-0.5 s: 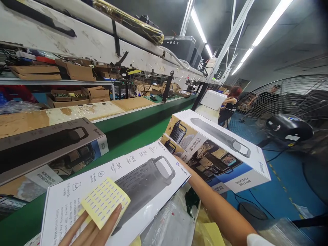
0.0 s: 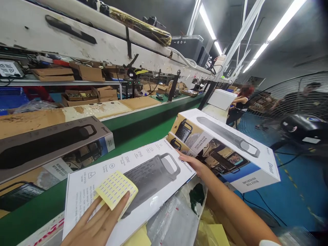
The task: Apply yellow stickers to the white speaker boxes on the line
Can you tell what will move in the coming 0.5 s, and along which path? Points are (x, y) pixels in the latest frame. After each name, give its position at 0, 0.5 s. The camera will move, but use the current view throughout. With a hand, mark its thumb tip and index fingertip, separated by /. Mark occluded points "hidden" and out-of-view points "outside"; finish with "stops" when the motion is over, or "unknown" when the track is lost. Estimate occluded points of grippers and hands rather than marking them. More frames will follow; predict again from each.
white speaker box: (133, 186) (134, 198)
right hand: (176, 156)/(169, 150) (190, 159)/(177, 160)

